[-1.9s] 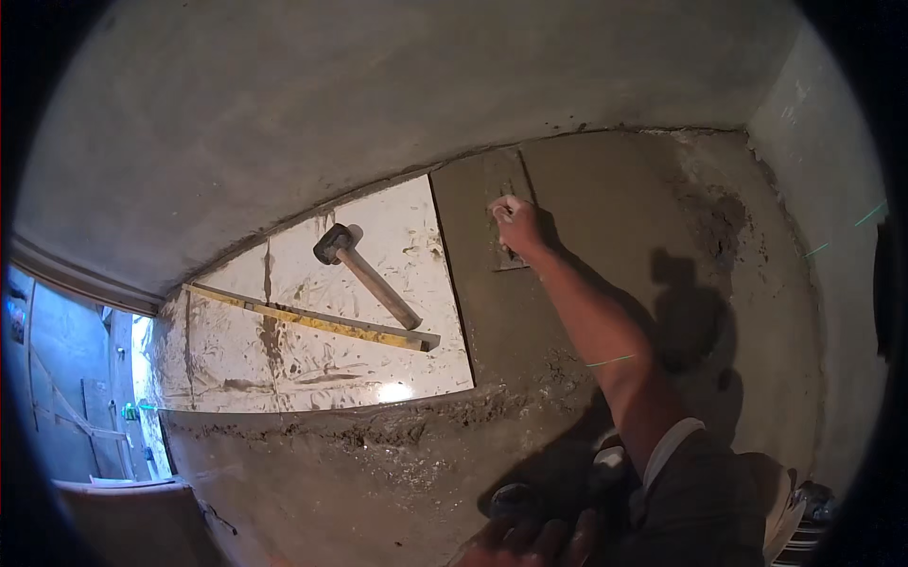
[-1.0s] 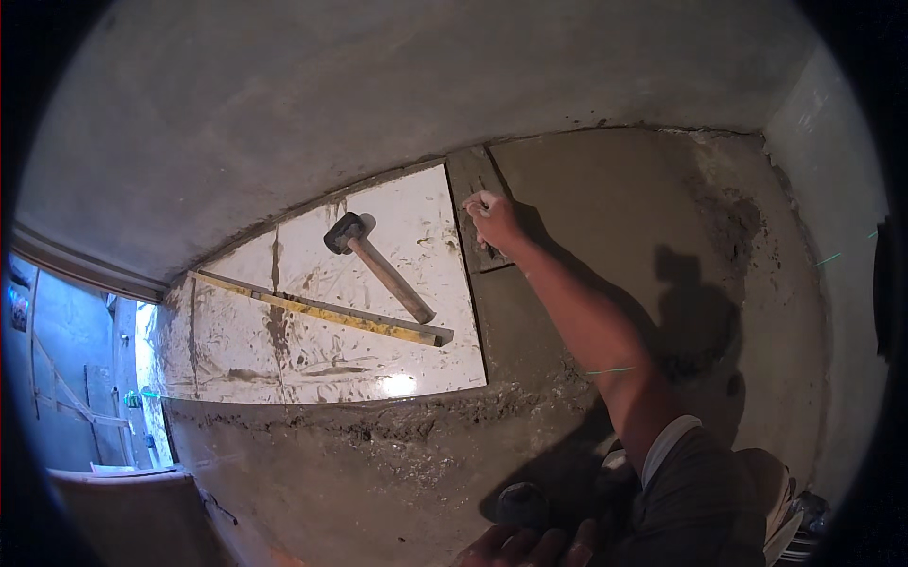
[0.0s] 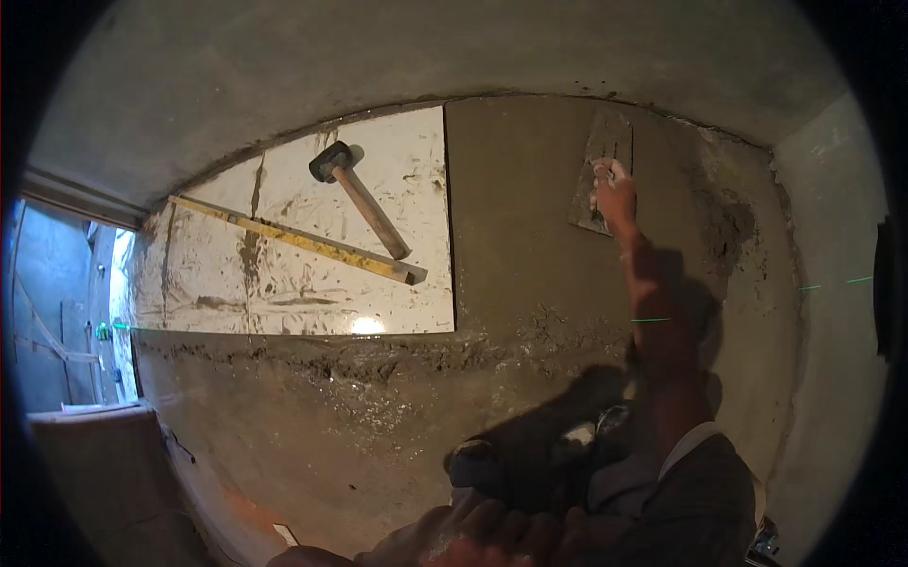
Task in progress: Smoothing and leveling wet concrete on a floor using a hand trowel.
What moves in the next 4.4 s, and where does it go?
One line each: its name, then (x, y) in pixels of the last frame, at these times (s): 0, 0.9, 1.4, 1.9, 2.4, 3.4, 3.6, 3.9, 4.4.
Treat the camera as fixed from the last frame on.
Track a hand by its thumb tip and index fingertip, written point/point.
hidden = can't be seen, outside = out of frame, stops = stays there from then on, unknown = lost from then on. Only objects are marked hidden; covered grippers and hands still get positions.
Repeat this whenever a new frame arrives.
rectangular finishing trowel: (604, 170) (516, 250) (541, 265) (579, 274) (618, 323) (552, 329) (548, 348) (571, 237) (556, 244)
left hand: outside/(588, 515) outside outside/(583, 556) outside/(615, 544) (527, 494)/(534, 451) (465, 535)/(449, 498) (460, 532)/(444, 491) (467, 534)/(449, 495) (467, 538)/(448, 498)
right hand: (590, 170)/(585, 169) (507, 262)/(504, 258) (536, 278)/(533, 276) (579, 286)/(575, 283) (635, 343)/(630, 314) (567, 339)/(569, 324) (568, 360)/(564, 339) (588, 253)/(594, 239) (565, 244)/(569, 229)

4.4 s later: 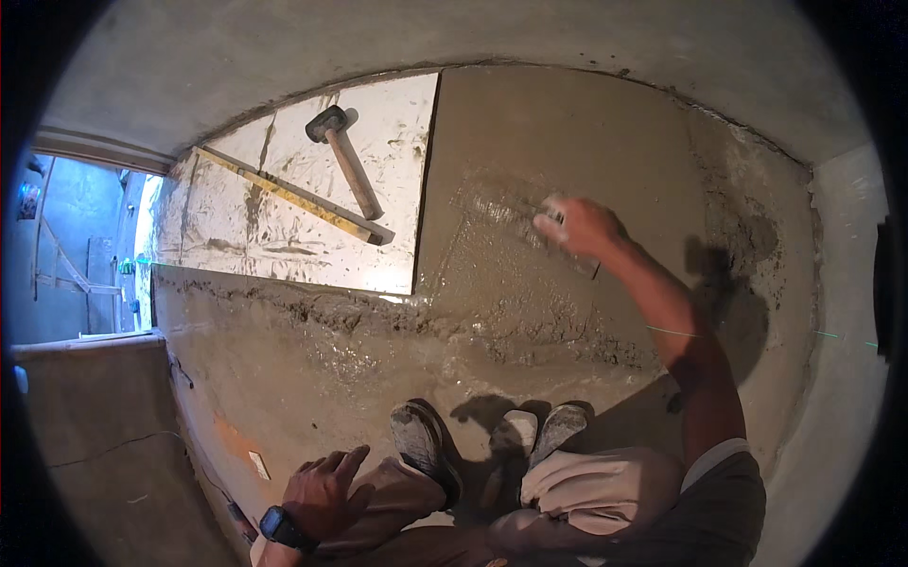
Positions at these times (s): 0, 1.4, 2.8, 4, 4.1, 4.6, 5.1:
rectangular finishing trowel: (533, 221) (544, 173) (551, 322) (700, 288) (698, 274) (618, 209) (529, 336)
left hand: (371, 492)/(363, 449) (365, 485)/(363, 444) (377, 458)/(385, 411) (404, 457)/(422, 409) (402, 455)/(419, 407) (391, 447)/(400, 401) (404, 452)/(421, 404)
right hand: (541, 222)/(553, 207) (551, 170)/(566, 166) (559, 337)/(570, 325) (692, 297)/(705, 292) (695, 284)/(707, 282) (633, 205)/(649, 206) (545, 359)/(558, 343)

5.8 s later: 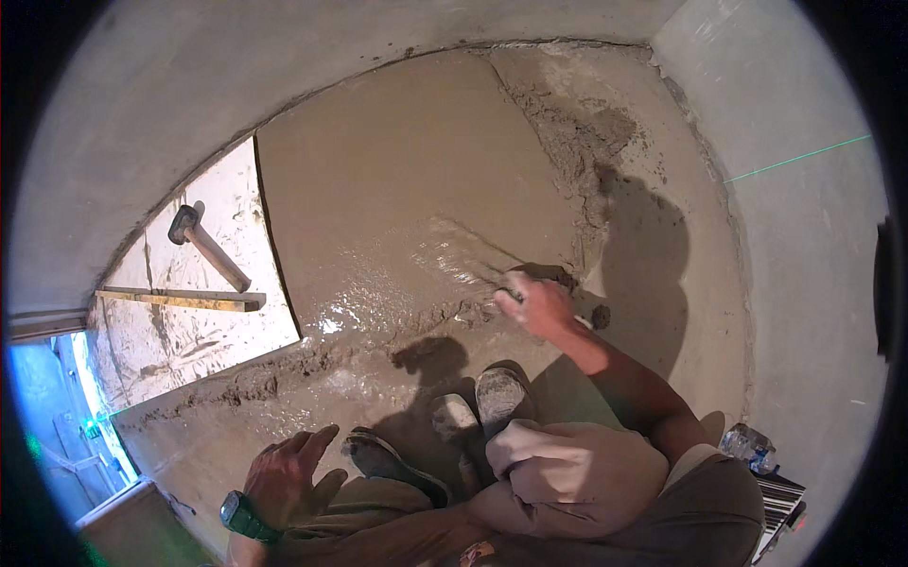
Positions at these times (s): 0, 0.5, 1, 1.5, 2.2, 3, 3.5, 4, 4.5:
rectangular finishing trowel: (485, 272) (581, 243) (416, 269) (387, 303) (386, 370) (459, 187) (408, 171) (286, 175) (306, 157)
left hand: (339, 481)/(329, 433) (341, 483)/(330, 433) (338, 477)/(325, 431) (341, 465)/(330, 423) (344, 470)/(332, 423) (344, 471)/(334, 426) (349, 468)/(342, 422) (350, 526)/(327, 474) (344, 530)/(325, 486)
right hand: (495, 298)/(510, 283) (590, 256)/(599, 253) (433, 284)/(445, 268) (406, 317)/(415, 294) (405, 378)/(409, 359) (465, 206)/(483, 198) (408, 183)/(426, 168) (271, 197)/(276, 182) (293, 171)/(293, 172)

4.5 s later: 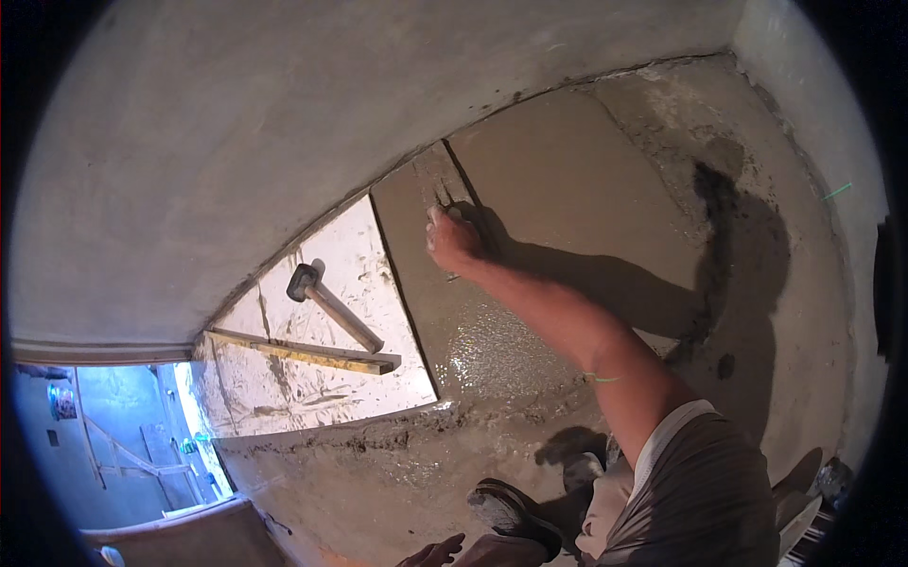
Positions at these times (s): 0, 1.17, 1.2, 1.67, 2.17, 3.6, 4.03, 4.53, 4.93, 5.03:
rectangular finishing trowel: (447, 207) (746, 185) (752, 190) (779, 271) (739, 244) (762, 273) (753, 269) (756, 294) (775, 285) (777, 277)
left hand: outside/(461, 535) (449, 512)/(444, 475) (450, 510)/(446, 472) (482, 532)/(494, 492) (461, 538)/(463, 500) (474, 538)/(465, 495) (478, 538)/(470, 493) (476, 541)/(470, 498) (460, 532)/(461, 494) (460, 530)/(463, 493)
right hand: (435, 222)/(435, 223) (744, 198)/(753, 182) (750, 206)/(759, 190) (765, 277)/(784, 255) (735, 270)/(746, 241) (751, 292)/(762, 264) (751, 290)/(762, 263) (745, 313)/(758, 285) (754, 308)/(771, 275) (757, 296)/(776, 265)

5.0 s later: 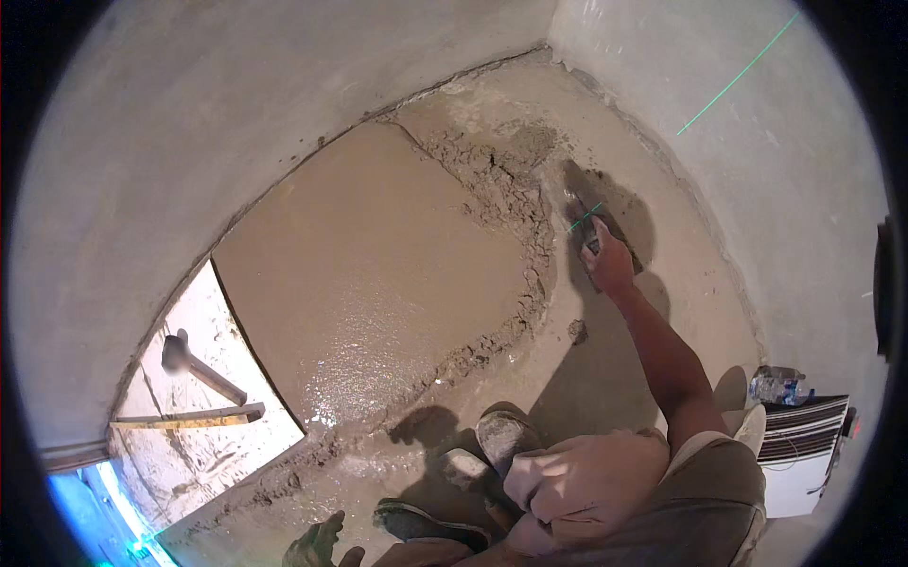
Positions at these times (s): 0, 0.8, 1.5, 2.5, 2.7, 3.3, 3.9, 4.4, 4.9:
rectangular finishing trowel: (599, 230) (539, 150) (472, 108) (488, 114) (449, 120) (465, 101) (502, 150) (448, 195) (402, 158)
left hand: (356, 550)/(339, 514) (353, 559)/(330, 531) (355, 565)/(327, 539) outside/(326, 544) outside/(329, 545) outside/(330, 544) outside/(325, 548) outside/(324, 545) outside/(326, 551)
right hand: (583, 253)/(595, 219) (527, 162)/(538, 156) (478, 133)/(483, 131) (474, 125)/(479, 128) (449, 138)/(453, 132) (468, 142)/(471, 115) (500, 194)/(500, 167) (435, 196)/(446, 193) (405, 162)/(420, 152)

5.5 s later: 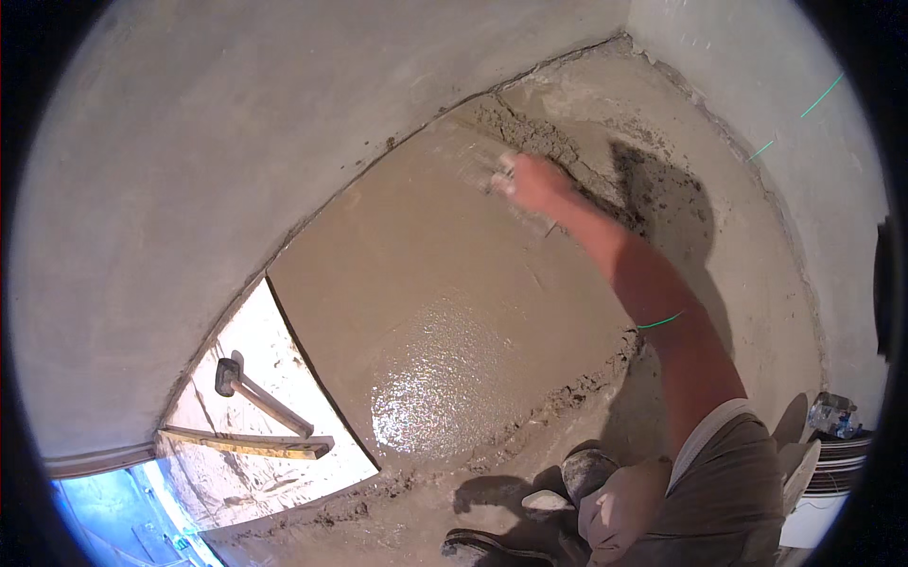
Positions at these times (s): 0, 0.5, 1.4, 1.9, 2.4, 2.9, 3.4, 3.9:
rectangular finishing trowel: (495, 170) (536, 153) (576, 125) (550, 117) (560, 123) (496, 173) (507, 157) (446, 201)
right hand: (499, 182)/(510, 166) (527, 145)/(541, 153) (577, 133)/(593, 132) (556, 139)/(560, 129) (556, 143)/(574, 138) (494, 171)/(510, 167) (499, 159)/(513, 159) (449, 210)/(463, 197)

